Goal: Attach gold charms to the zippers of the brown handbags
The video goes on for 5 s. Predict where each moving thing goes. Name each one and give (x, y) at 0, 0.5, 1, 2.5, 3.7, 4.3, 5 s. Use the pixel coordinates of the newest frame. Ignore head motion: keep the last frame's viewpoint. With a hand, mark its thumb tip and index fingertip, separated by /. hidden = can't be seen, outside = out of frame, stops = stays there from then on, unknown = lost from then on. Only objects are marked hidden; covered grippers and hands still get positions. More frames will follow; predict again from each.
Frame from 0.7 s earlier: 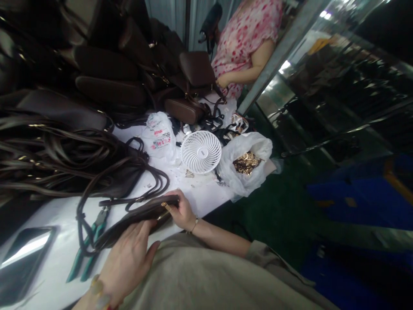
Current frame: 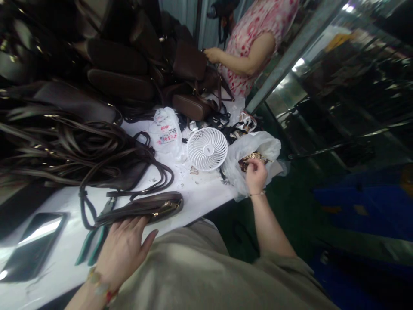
brown handbag: (142, 209) (142, 206) (136, 203) (155, 195) (155, 195) (159, 193) (162, 191)
green-handled pliers: (96, 234) (96, 234) (96, 234) (96, 234) (123, 255) (133, 224) (141, 221)
gold charm: hidden hidden (239, 175) hidden (178, 206) (178, 206) (177, 213)
left hand: (154, 229)/(149, 221) (155, 224)/(151, 213) (156, 219)/(148, 211) (171, 221)/(165, 203) (95, 304)/(114, 284) (110, 252)/(148, 227) (133, 251)/(146, 239)

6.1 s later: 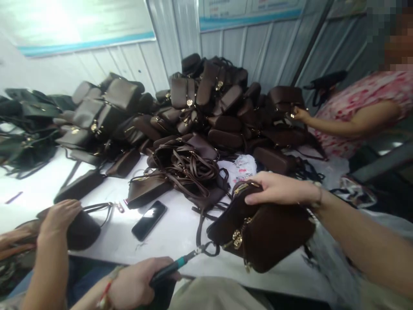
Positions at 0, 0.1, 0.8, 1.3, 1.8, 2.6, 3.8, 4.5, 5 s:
brown handbag: (261, 226) (238, 168) hidden hidden hidden hidden hidden hidden hidden
brown handbag: (200, 146) (200, 146) (202, 137) (220, 220) (224, 237) (217, 231) (212, 228) (222, 224) (227, 228)
green-handled pliers: (177, 263) (172, 256) (171, 240) (171, 232) stops
gold charm: (237, 239) (218, 174) hidden hidden hidden hidden hidden hidden hidden
gold charm: hidden hidden hidden hidden hidden hidden (265, 262) (230, 250) hidden
left hand: (143, 270)/(163, 254) (121, 237)/(133, 229) unknown
right hand: (242, 199)/(238, 197) (222, 132)/(223, 135) (203, 116)/(206, 116) (234, 215)/(234, 223) (243, 268)/(238, 239) (261, 242)/(264, 226) (265, 259)/(259, 247) (232, 238)/(228, 235) (239, 234)/(237, 234)

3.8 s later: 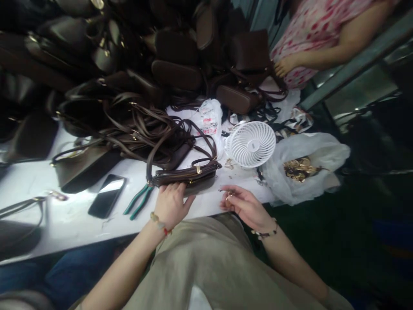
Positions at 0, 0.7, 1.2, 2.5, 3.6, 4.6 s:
brown handbag: (186, 180) (189, 175) (194, 176) (195, 179) (199, 178) (201, 176)
green-handled pliers: (139, 199) (139, 199) (139, 199) (143, 193) hidden (187, 202)
gold charm: (228, 197) (198, 197) hidden (207, 193) (211, 193) (212, 190)
left hand: (192, 194)/(185, 191) (194, 196)/(187, 191) (204, 205)/(196, 184) (147, 202)/(141, 201) unknown
right hand: (228, 196)/(223, 187) (198, 187)/(195, 185) (205, 181)/(203, 181) (202, 191)/(199, 192) (209, 191)/(204, 192) (211, 190)/(207, 191)

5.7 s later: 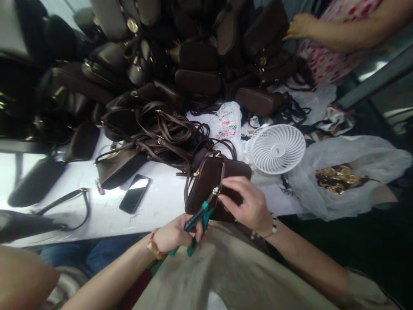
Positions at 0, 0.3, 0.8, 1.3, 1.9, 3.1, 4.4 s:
brown handbag: (216, 188) (218, 197) outside hidden hidden hidden hidden
brown handbag: hidden hidden hidden (74, 44) (202, 204) (198, 192) (197, 193)
green-handled pliers: (200, 217) (190, 228) (175, 205) (167, 193) (157, 209) stops
gold charm: (218, 196) (216, 222) hidden hidden hidden hidden hidden
left hand: (190, 247)/(199, 241) (165, 268)/(198, 242) unknown
right hand: (223, 191)/(221, 179) (212, 184)/(208, 176) outside outside (193, 166)/(194, 182) (222, 184)/(218, 179) (328, 170)/(339, 174)

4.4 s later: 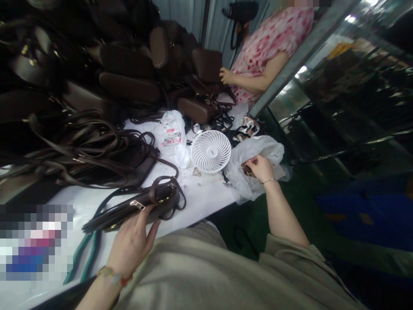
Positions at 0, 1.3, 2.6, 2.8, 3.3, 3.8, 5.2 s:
gold charm: (248, 169) (171, 221) (162, 210) (165, 208) (179, 201) (177, 193) (175, 192)
left hand: (157, 220)/(154, 205) (155, 214)/(153, 205) (152, 208)/(155, 201) (153, 211)/(160, 192) (149, 209)/(155, 199) (147, 212)/(157, 193) (152, 208)/(152, 203)
right hand: (247, 161)/(253, 163) (166, 228)/(160, 223) (157, 220)/(155, 207) (152, 230)/(152, 214) (165, 206)/(165, 197) (167, 195)/(179, 169) (162, 195)/(165, 181)

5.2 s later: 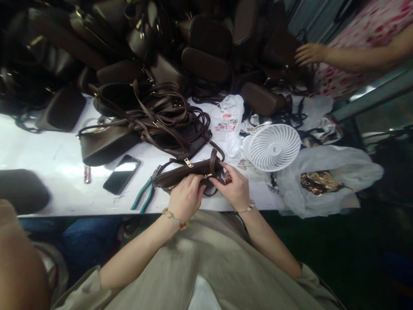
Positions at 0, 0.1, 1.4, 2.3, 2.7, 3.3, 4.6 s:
brown handbag: (188, 175) (189, 177) (190, 176) (190, 175) (190, 177) (194, 177) (204, 177)
green-handled pliers: (146, 191) (146, 191) (146, 191) (147, 184) (148, 182) (179, 192) (195, 196)
gold charm: (226, 178) (229, 176) (215, 183) stops
left hand: (204, 185)/(204, 180) (202, 185)/(203, 182) (202, 189)/(204, 185) (156, 197)/(154, 193) (150, 194)/(148, 196) (158, 207)/(173, 203) (192, 219)/(193, 213)
right hand: (215, 177)/(219, 165) (221, 171)/(222, 169) (211, 182)/(209, 179) (209, 184)/(209, 184) (210, 183)/(209, 183) (211, 183)/(209, 183) (214, 186)/(206, 185)

